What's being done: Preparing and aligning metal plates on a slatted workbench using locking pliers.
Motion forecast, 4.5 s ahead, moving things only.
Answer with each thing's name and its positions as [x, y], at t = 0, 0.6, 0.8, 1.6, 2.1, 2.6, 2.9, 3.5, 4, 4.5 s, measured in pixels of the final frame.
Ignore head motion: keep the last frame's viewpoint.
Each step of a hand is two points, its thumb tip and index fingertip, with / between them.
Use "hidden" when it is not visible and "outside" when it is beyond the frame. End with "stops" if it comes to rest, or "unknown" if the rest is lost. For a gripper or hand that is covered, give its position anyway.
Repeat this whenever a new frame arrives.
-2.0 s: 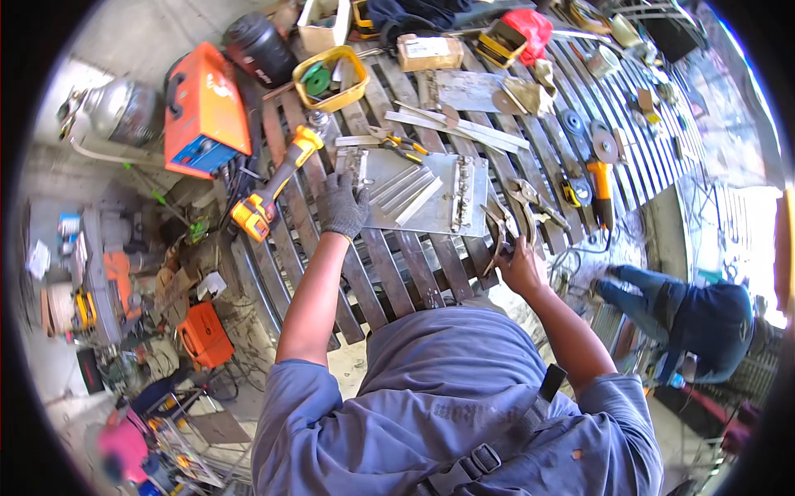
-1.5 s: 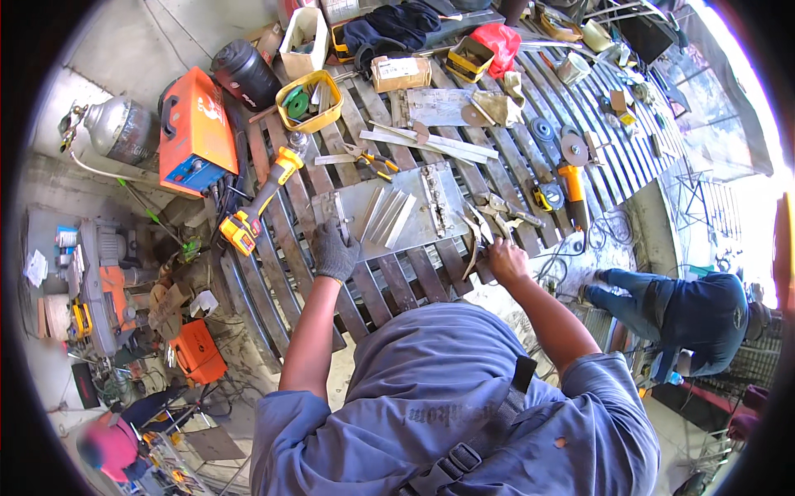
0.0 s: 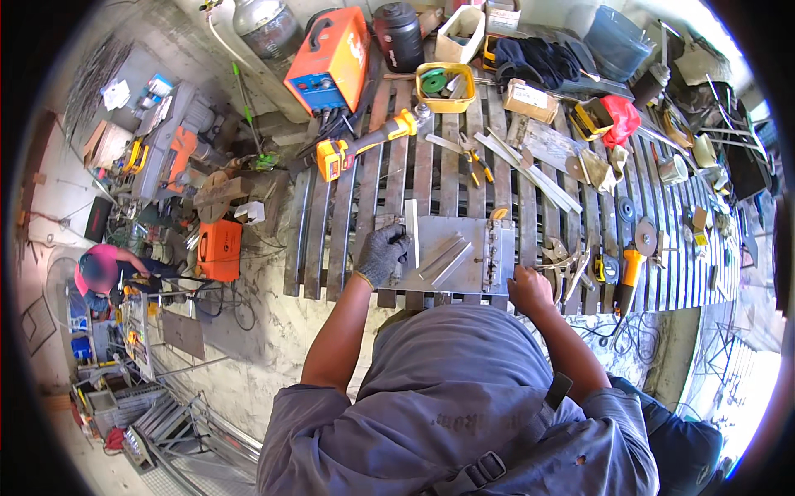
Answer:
silver locking pliers: [576, 273] [581, 267] [578, 266] [599, 323] [595, 329] [585, 328] [572, 336] [548, 351] [543, 348] [576, 346]
short metal angle bar: [411, 233] [377, 235] [381, 240] [426, 279] stops
short metal angle bar: hidden hidden hidden hidden [446, 243] [496, 240] [505, 242] [510, 251] stops
left hand: [408, 238]/[410, 238] [365, 244]/[361, 243] [372, 245]/[364, 238] [438, 250]/[430, 247] [425, 250]/[418, 250] [485, 243]/[477, 238] [493, 252]/[482, 243] [464, 206]/[464, 199] [396, 235]/[387, 216] [395, 252]/[384, 233]
right hand: [510, 280]/[519, 277] [567, 286]/[575, 288] [555, 282]/[568, 285] [592, 321]/[571, 339] [574, 333]/[545, 324] [567, 335]/[547, 324] [548, 353]/[542, 346] [528, 374]/[527, 352] [537, 365]/[528, 356] [573, 356]/[561, 337]

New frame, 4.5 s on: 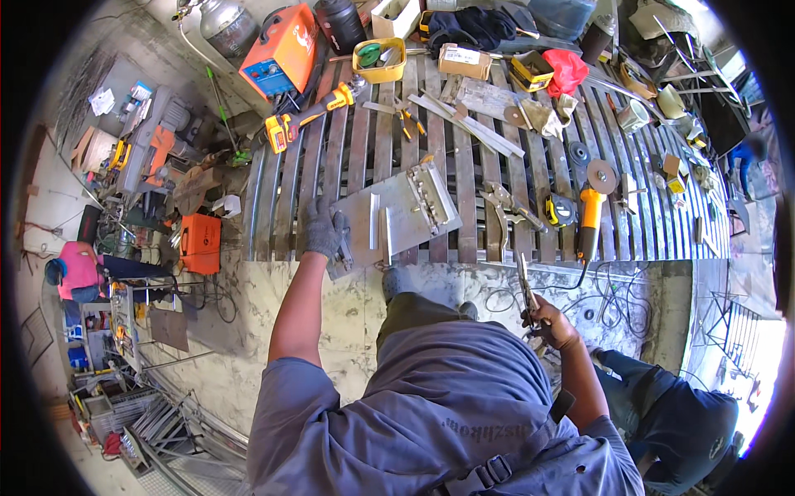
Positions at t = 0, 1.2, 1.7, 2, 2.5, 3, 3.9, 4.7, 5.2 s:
silver locking pliers: [527, 293] [510, 339] [506, 338] [509, 340] [509, 320] [525, 346] hidden [546, 293] [508, 173]
short metal angle bar: [324, 201] [324, 201] [324, 201] [324, 201] [306, 231] [293, 214] [341, 161] stops
short metal angle bar: [441, 193] [441, 193] [405, 134] [353, 125] stops
short metal angle bar: [374, 221] [349, 129] stops
short metal angle bar: [388, 236] [348, 135] [354, 138] stops
left hand: [339, 215]/[328, 197] [387, 149]/[391, 144] [389, 139]/[390, 139] [335, 136]/[327, 127] [316, 253]/[309, 251] [318, 225]/[306, 227] [189, 171]/[175, 167] [378, 335]/[349, 325] [361, 295]/[362, 289]
right hand: [535, 314]/[522, 296] [507, 366]/[502, 357] [503, 368]/[498, 360] [510, 360]/[503, 354] [512, 342]/[504, 344] [508, 361]/[503, 365] [481, 393]/[484, 394] [547, 319]/[535, 299] [518, 208]/[528, 175]

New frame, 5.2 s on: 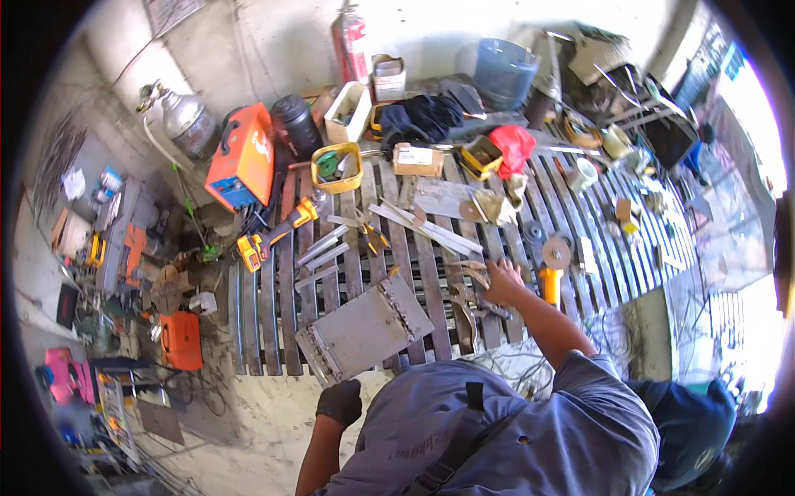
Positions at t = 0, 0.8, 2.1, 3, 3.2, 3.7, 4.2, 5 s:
rectangular steel plate with welded hinges: [365, 330] [365, 330] [365, 330] [362, 333] [358, 329] [329, 313] [359, 333] [364, 333]
left hand: [354, 396]/[353, 390] [498, 494]/outside [402, 428]/[394, 428] [365, 319]/[362, 312] [359, 316]/[358, 307] [312, 331]/[308, 314] [347, 347]/[352, 344] [351, 404]/[348, 407]
right hand: [483, 294]/[489, 259] [469, 112]/[473, 109] [430, 204]/[419, 192] [476, 328]/[494, 301] [476, 344]/[494, 319] [490, 375]/[503, 359] outside [485, 414]/[490, 403]

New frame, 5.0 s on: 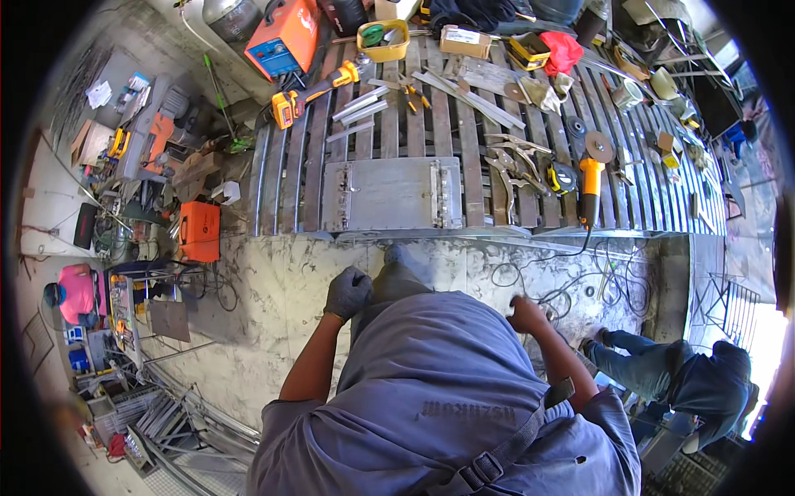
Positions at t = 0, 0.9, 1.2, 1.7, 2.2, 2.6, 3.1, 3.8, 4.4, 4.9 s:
dark steel locking pliers: [527, 175] [527, 175] [527, 175] [527, 175] [527, 175] [527, 175] [527, 175] [528, 169] [516, 255] [519, 265]
short metal angle bar: [350, 131] [367, 132] [367, 119] [403, 178] [463, 172] [457, 180] [456, 191] [456, 191] [456, 197] [451, 212]
left hand: [367, 275]/[363, 279] [349, 143]/[347, 140] [365, 123]/[376, 132] [404, 194]/[411, 197] [393, 208]/[392, 193] [369, 226]/[370, 210] [372, 235]/[373, 215] [389, 234]/[389, 205] [440, 223]/[459, 183] [434, 239]/[452, 194]
right hand: [507, 316]/[512, 307] [440, 374]/[440, 376] [440, 378]/[441, 378] [415, 222]/[418, 221] [467, 200]/[472, 200] [457, 208]/[464, 208] [473, 201]/[480, 204] [531, 186]/[535, 178] [537, 263]/[508, 282] [541, 270]/[504, 278]

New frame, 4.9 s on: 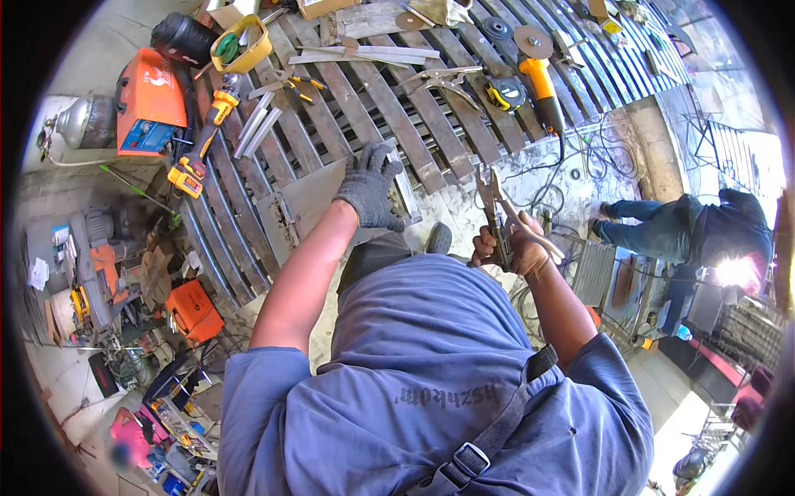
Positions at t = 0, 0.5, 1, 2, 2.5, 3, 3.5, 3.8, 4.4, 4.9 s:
dark steel locking pliers: [503, 217] [507, 200] [522, 194] [476, 225] [482, 232] [467, 226] [457, 216] [454, 210] stops
short metal angle bar: [404, 186] [404, 190] [406, 195] [407, 196] [415, 190] stops
left hand: [401, 220]/[396, 163] [401, 224]/[395, 168] [406, 227]/[396, 171] [411, 223]/[396, 172] [420, 217]/[403, 166] stops
right hand: [528, 208]/[491, 231] [537, 203]/[483, 217] [551, 192]/[504, 218] [489, 239]/[480, 234] [493, 247]/[481, 234] [473, 232]/[478, 241] [463, 221]/[469, 232] [468, 223]/[471, 229] [466, 224]/[470, 232] [455, 228]/[470, 227]

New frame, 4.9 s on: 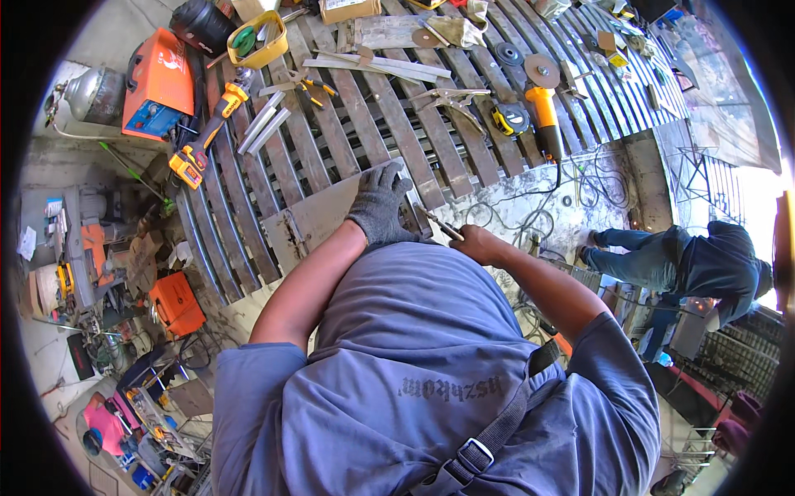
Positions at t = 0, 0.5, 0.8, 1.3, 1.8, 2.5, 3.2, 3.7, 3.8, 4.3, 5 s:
left hand: [419, 232]/[407, 182] [419, 233]/[409, 181] [419, 232]/[409, 180] [457, 253]/[456, 255] [462, 237]/[471, 240] [457, 233]/[467, 241] [462, 242]/[467, 238] [468, 241]/[468, 242] [465, 249]/[455, 249] [423, 234]/[417, 186] [426, 233]/[417, 190]
right hand: [449, 245]/[463, 246] [447, 252]/[464, 246] [450, 252]/[464, 245] [448, 261]/[471, 211] [478, 238]/[481, 233] [481, 263]/[484, 265] [481, 263]/[485, 260] [459, 234]/[457, 242] [461, 241]/[463, 246] [465, 257]/[459, 246] [455, 254]/[461, 242]

